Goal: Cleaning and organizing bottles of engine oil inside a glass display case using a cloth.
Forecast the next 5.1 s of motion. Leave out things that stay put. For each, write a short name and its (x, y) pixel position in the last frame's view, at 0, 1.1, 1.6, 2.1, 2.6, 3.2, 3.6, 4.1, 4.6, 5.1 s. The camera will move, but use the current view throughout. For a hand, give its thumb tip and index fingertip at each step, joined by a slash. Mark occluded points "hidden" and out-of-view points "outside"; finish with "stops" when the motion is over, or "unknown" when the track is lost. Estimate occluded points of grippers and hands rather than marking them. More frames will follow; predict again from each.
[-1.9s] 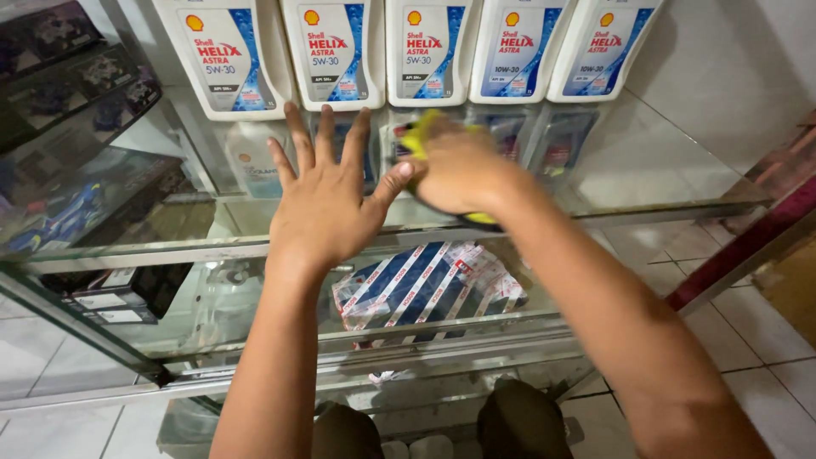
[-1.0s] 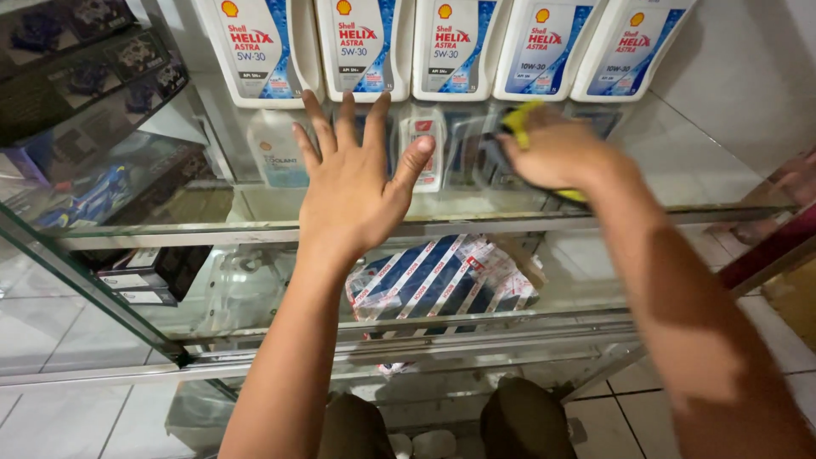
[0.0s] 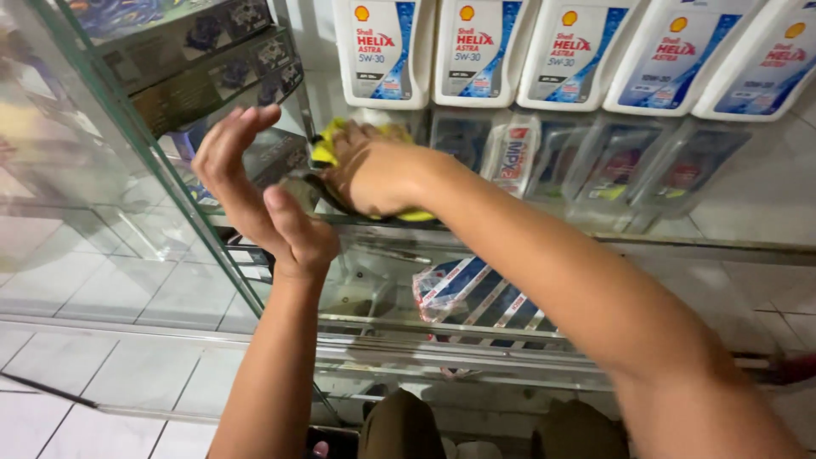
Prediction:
yellow cleaning cloth with dark trim: (363, 168) (568, 188) outside outside (614, 308) (507, 271) (488, 297) (452, 266) (365, 239) (367, 263)
left hand: (265, 188)/(254, 114) (541, 160)/(506, 118) (541, 166)/(480, 107) (543, 158)/(508, 105) (433, 275)/(408, 243) (444, 262)/(408, 238) (497, 279)/(470, 252) (495, 274)/(468, 243) (405, 235)/(381, 219) (414, 260)/(378, 233)
right hand: (333, 184)/(336, 162) (570, 184)/(541, 170) outside outside (606, 311)/(608, 264) (492, 259)/(494, 262) (474, 281)/(462, 254) (535, 257)/(535, 249) (508, 277)/(517, 251) (501, 276)/(513, 251)

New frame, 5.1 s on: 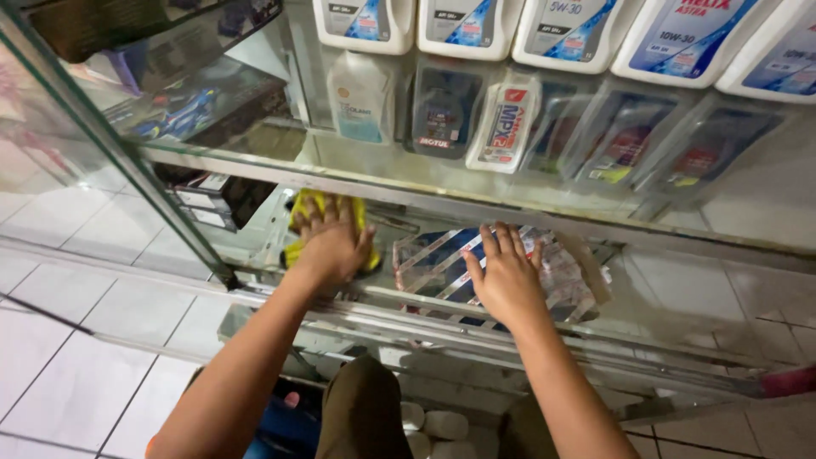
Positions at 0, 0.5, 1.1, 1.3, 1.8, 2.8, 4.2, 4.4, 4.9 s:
yellow cleaning cloth with dark trim: (328, 229) (450, 251) (418, 228) (468, 237) (478, 250) (603, 239) (710, 307) (643, 295) (480, 268)
left hand: (377, 230)/(344, 199) (498, 261)/(483, 221) (465, 223)/(443, 205) (516, 232)/(506, 219) (377, 230)/(352, 203) (395, 228)/(368, 216) (430, 252)/(401, 213) (433, 254)/(401, 219) (427, 247)/(400, 215)
right hand: (467, 255)/(485, 230) (512, 239)/(529, 231) (510, 237)/(515, 227) (514, 236)/(522, 230) (479, 252)/(493, 253) (579, 236)/(592, 211) (668, 304)/(701, 276) (594, 271)/(600, 272) (476, 281)/(466, 252)

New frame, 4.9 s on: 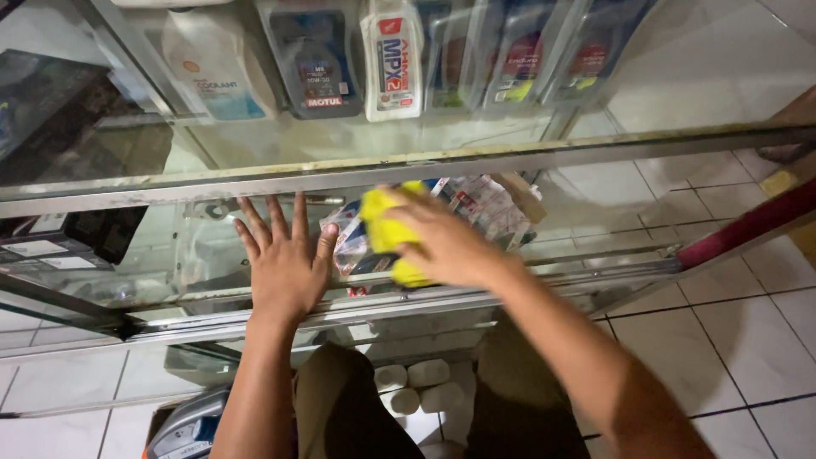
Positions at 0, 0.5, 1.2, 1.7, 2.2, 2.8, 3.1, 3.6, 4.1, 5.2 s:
yellow cleaning cloth with dark trim: (402, 232) (544, 157) (405, 247) (353, 215) (224, 234) (221, 174) (306, 229) (221, 190) (356, 214) (384, 194)
left hand: (336, 227)/(297, 197) (342, 229)/(304, 202) (401, 225)/(369, 194) (407, 222)/(379, 184) (290, 231)/(249, 195) (286, 174)/(264, 151) (360, 228)/(351, 193) (275, 177)/(253, 167) (410, 209)/(385, 178) (285, 234)/(236, 204)
right hand: (400, 248)/(383, 219) (514, 159)/(523, 145) (428, 184)/(420, 189) (439, 200)/(447, 187) (436, 201)/(442, 188) (430, 203)/(443, 188) (437, 204)/(443, 183) (434, 201)/(446, 186) (440, 195)/(450, 180) (365, 212)/(386, 190)

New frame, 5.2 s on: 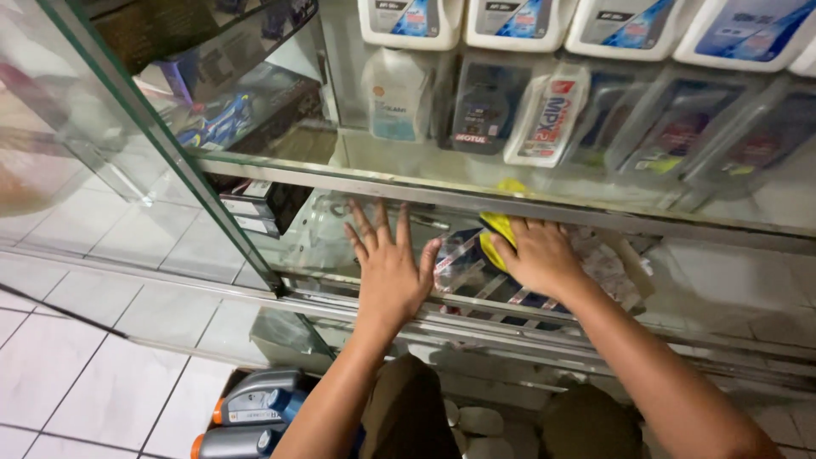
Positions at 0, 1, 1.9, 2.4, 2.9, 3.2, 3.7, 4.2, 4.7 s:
yellow cleaning cloth with dark trim: (513, 229) (616, 210) (746, 249) (741, 257) (657, 276) (763, 296) (479, 257) (589, 225) (440, 202)
left hand: (442, 241)/(404, 207) (531, 259)/(497, 221) (532, 256)/(502, 220) (533, 254)/(506, 219) (507, 246)/(498, 209) (410, 245)/(389, 208) (424, 247)/(397, 212) (428, 247)/(399, 212) (420, 243)/(391, 204)
right hand: (493, 242)/(513, 227) (592, 232)/(599, 193) (731, 255)/(739, 279) (713, 245)/(723, 261) (635, 283)/(638, 249) (735, 276)/(781, 258) (458, 275)/(460, 243) (568, 228)/(587, 260) (424, 213)/(423, 183)

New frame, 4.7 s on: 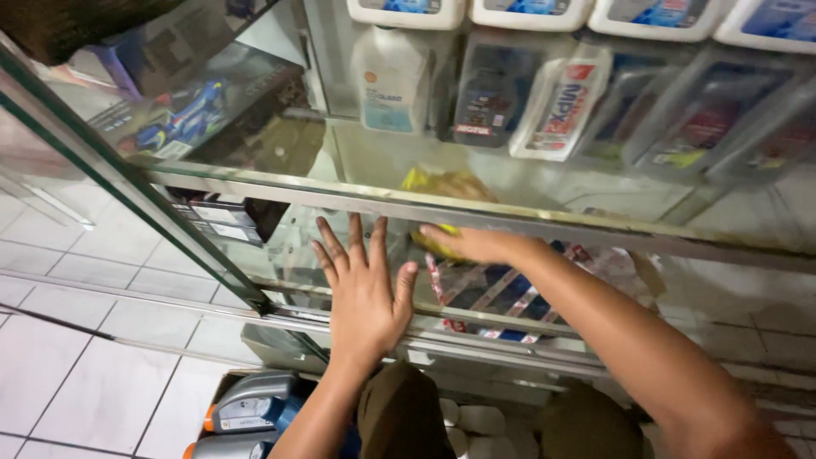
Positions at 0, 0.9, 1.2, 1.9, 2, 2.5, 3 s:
yellow cleaning cloth with dark trim: (440, 210) (428, 274) (566, 261) (566, 224) (545, 206) (550, 246) (784, 290)
left hand: (418, 266)/(383, 219) (485, 320)/(453, 240) (521, 294)/(486, 228) (524, 285)/(487, 234) (526, 284)/(484, 234) (521, 286)/(485, 226) (521, 294)/(485, 233)
right hand: (421, 224)/(419, 188) (430, 326)/(417, 290) (560, 252)/(569, 272) (542, 240)/(544, 206) (509, 222)/(519, 182) (541, 264)/(547, 253) (765, 273)/(779, 299)

